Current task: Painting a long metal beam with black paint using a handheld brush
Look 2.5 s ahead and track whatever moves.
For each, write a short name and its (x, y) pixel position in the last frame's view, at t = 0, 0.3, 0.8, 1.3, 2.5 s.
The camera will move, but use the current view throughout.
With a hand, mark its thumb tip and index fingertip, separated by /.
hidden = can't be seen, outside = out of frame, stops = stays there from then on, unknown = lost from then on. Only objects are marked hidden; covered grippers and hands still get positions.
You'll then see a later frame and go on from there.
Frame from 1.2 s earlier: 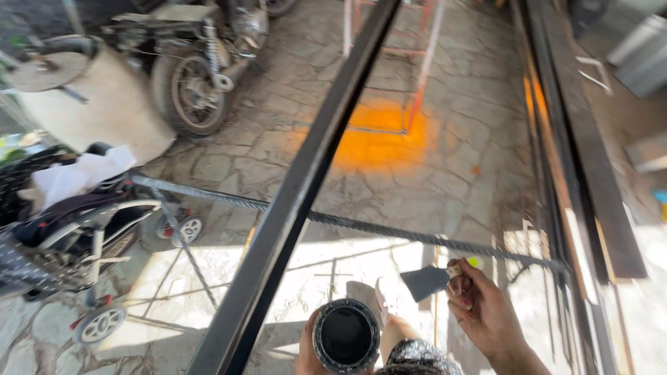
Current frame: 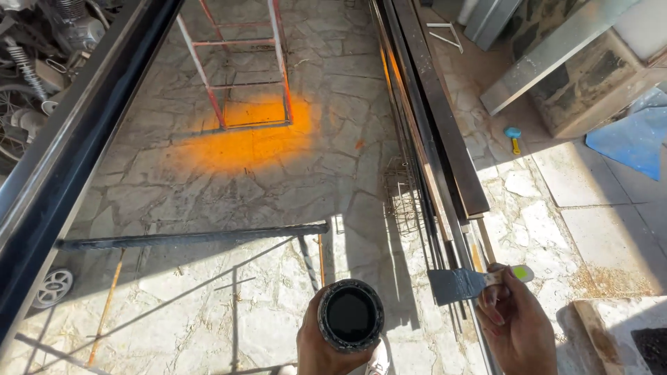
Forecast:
can of black paint: (351, 316) (399, 281) (371, 167) (307, 102) (238, 62)
paintbrush with wooden handle: (477, 282) (489, 246) (439, 122) (336, 54) (227, 47)
left hand: (375, 345)/(331, 289) (424, 299)/(376, 257) (386, 184)/(351, 156) (325, 106)/(286, 100) (250, 60)/(216, 70)
right hand: (505, 274)/(488, 274) (510, 232)/(496, 233) (458, 105)/(444, 109) (339, 32)/(337, 44) (219, 36)/(223, 49)

